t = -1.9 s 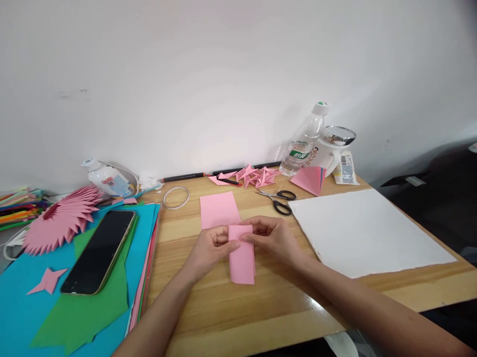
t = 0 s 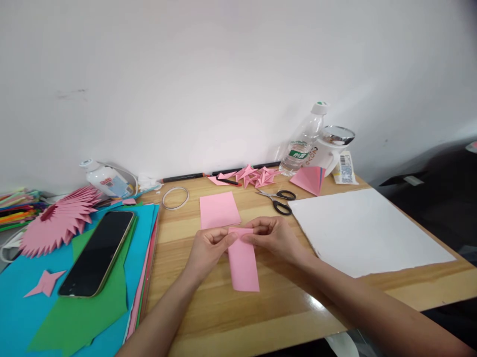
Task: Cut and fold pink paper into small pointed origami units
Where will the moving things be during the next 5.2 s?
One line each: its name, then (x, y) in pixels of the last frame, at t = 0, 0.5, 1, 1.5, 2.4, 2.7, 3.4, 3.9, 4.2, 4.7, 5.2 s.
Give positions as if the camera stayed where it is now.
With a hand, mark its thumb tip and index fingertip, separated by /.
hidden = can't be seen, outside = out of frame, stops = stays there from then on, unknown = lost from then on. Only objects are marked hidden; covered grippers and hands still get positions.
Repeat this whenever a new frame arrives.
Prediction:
creased pink paper square: (243, 259) (242, 251) (242, 251) (234, 242) (236, 243) (237, 242) (239, 241) (244, 260) (245, 271) (249, 277) (238, 242)
left hand: (242, 235)/(242, 238) (248, 248)/(246, 247) (248, 248)/(244, 246) (241, 240)/(237, 239) (242, 243)/(238, 238) (242, 242)/(244, 240) (240, 236)/(246, 238) (247, 250)/(237, 268) (253, 258)/(231, 275) (253, 266)/(233, 279) (239, 236)/(241, 242)
right hand: (243, 238)/(243, 235) (245, 230)/(244, 225) (245, 231)/(243, 224) (243, 244)/(240, 234) (245, 248)/(242, 243) (243, 242)/(247, 241) (244, 243)/(250, 240) (242, 244)/(241, 234) (239, 255)/(238, 243) (245, 244)/(235, 239) (251, 225)/(244, 226)

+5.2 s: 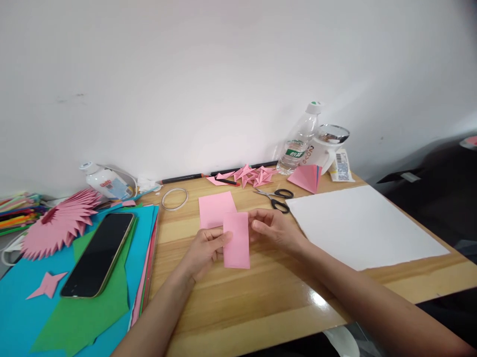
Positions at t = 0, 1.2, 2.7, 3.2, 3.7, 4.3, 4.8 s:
left hand: (237, 235)/(240, 241) (228, 227)/(227, 223) (219, 251)/(226, 258) (217, 264)/(221, 263) (218, 260)/(230, 250) (219, 262)/(232, 252) (219, 264)/(232, 254)
right hand: (249, 224)/(242, 225) (243, 231)/(244, 223) (246, 242)/(246, 253) (258, 257)/(246, 263) (253, 253)/(248, 258) (241, 243)/(247, 240) (240, 249)/(245, 241)

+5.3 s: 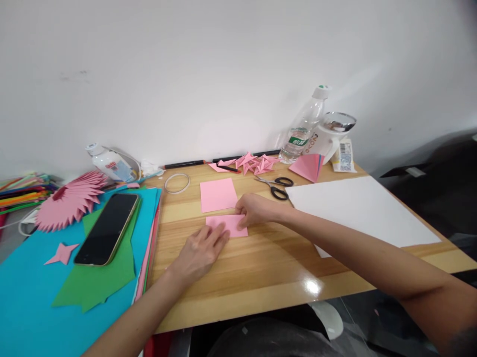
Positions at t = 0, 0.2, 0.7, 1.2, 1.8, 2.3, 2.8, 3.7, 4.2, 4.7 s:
creased pink paper square: (227, 226) (226, 226) (227, 227) (224, 227) (226, 228) (228, 227) (226, 228) (235, 219) (234, 217) (234, 214)
left hand: (216, 243)/(227, 235) (215, 243)/(228, 235) (213, 245)/(228, 235) (223, 244)/(227, 234) (212, 238)/(225, 224) (218, 233)/(223, 224) (215, 231)/(214, 221) (229, 217)/(231, 216) (227, 214)/(230, 214) (228, 213)/(219, 192)
right hand: (240, 229)/(242, 223) (240, 229)/(241, 223) (243, 224)/(242, 219) (238, 233)/(223, 228) (243, 229)/(231, 225) (256, 228)/(245, 230) (250, 227)/(246, 230) (246, 229)/(239, 212) (245, 222)/(236, 210) (245, 210)/(245, 217)

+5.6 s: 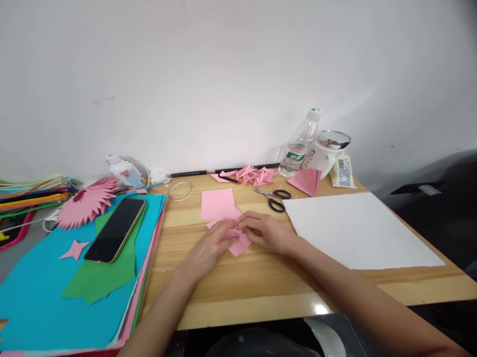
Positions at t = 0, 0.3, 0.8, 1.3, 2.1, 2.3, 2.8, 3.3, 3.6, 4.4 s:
left hand: (232, 241)/(242, 240) (229, 263)/(235, 257) (226, 252)/(230, 249) (238, 279)/(244, 260) (245, 287)/(243, 258) (245, 288)/(242, 258) (246, 288)/(242, 258) (249, 298)/(248, 260) (251, 306)/(250, 263) (248, 305)/(241, 262)
right hand: (248, 232)/(237, 234) (247, 248)/(241, 244) (239, 251)/(244, 252) (240, 248)/(233, 236) (241, 246)/(226, 234) (241, 247)/(227, 233) (241, 246)/(226, 233) (242, 239)/(226, 234) (237, 239)/(228, 232) (237, 250)/(228, 232)

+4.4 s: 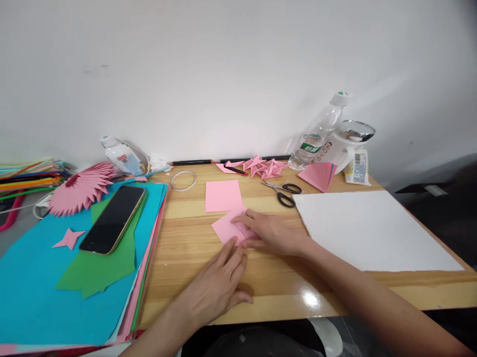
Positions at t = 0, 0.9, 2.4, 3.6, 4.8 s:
left hand: (256, 303)/(248, 257) (231, 269)/(233, 251) (235, 261)/(235, 247) (238, 274)/(243, 254) (234, 275)/(242, 250)
right hand: (244, 245)/(235, 225) (245, 247)/(237, 228) (256, 252)/(256, 254) (242, 238)/(241, 239) (246, 241)/(244, 249)

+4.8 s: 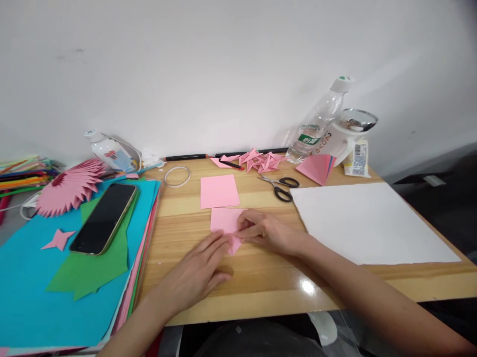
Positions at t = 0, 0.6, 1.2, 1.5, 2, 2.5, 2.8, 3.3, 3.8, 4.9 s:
left hand: (229, 273)/(236, 247) (229, 272)/(236, 255) (230, 275)/(233, 250) (230, 274)/(234, 249) (233, 274)/(233, 250) (232, 275)/(232, 250) (230, 274)/(231, 248) (222, 254)/(230, 246) (228, 251)/(233, 247) (212, 261)/(231, 251)
right hand: (241, 238)/(239, 246) (239, 240)/(237, 242) (256, 269)/(235, 245) (256, 271)/(234, 247) (256, 272)/(234, 248) (260, 270)/(237, 247) (261, 268)/(239, 247) (247, 253)/(237, 247) (240, 251)/(236, 252) (257, 256)/(238, 250)

